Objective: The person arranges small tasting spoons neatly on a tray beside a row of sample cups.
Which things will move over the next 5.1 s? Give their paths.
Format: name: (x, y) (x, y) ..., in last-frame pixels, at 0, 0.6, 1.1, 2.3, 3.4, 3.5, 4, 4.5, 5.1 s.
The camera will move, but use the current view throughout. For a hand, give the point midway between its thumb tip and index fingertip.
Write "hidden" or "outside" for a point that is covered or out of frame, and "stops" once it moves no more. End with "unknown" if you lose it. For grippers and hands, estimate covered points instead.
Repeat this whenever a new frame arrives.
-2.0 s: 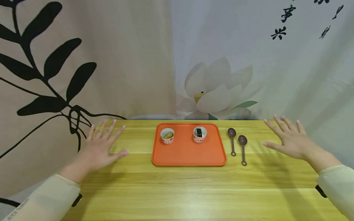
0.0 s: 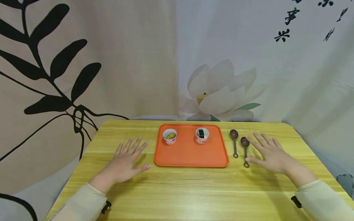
right hand: (244, 147) (234, 151) (230, 152) (220, 152) (216, 155) stops

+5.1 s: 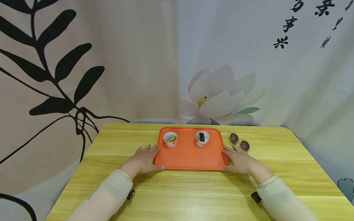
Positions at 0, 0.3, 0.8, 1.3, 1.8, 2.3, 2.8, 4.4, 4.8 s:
right hand: (218, 159) (218, 160) (224, 158) (230, 155) (235, 153) (241, 152) (243, 153) (243, 157) (242, 157)

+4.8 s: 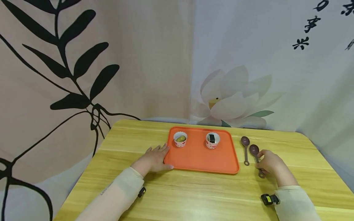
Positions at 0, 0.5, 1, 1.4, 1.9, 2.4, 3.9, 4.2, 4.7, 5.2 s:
brown plastic spoon: (257, 159) (258, 160) (260, 158) (260, 156) (258, 153) (254, 149) (227, 144) (223, 143) (214, 144) (206, 146)
right hand: (254, 161) (255, 162) (256, 160) (256, 158) (254, 155) (250, 152) (224, 146) (219, 145) (210, 147) (202, 148)

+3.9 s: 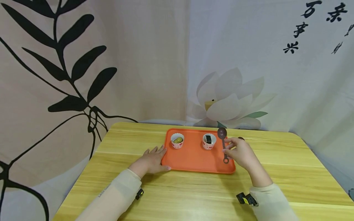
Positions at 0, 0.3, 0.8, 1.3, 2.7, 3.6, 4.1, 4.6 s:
brown plastic spoon: (223, 144) (219, 143) (210, 144) (202, 146) (195, 149) (191, 149) stops
right hand: (220, 146) (215, 145) (207, 147) (199, 148) (191, 151) (187, 153) stops

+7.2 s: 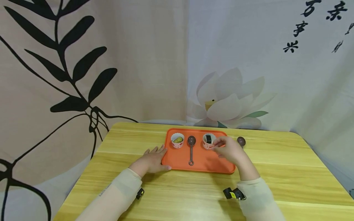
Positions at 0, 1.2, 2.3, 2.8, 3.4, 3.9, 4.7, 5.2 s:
right hand: (209, 147) (229, 143) (235, 144) (237, 144) (239, 147) (239, 148) (239, 150) (239, 151)

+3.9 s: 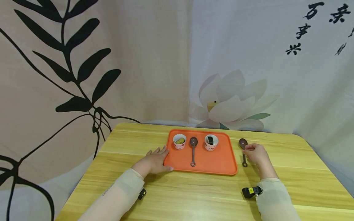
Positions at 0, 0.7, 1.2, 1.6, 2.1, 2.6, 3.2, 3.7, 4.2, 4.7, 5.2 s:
brown plastic spoon: (244, 151) (244, 151) (244, 151) (244, 152) (244, 152) (244, 152) (245, 151) (243, 148) (240, 145) (235, 145) (231, 146)
right hand: (241, 149) (241, 152) (241, 152) (241, 153) (241, 153) (241, 153) (241, 152) (240, 149) (236, 146) (231, 146) (227, 147)

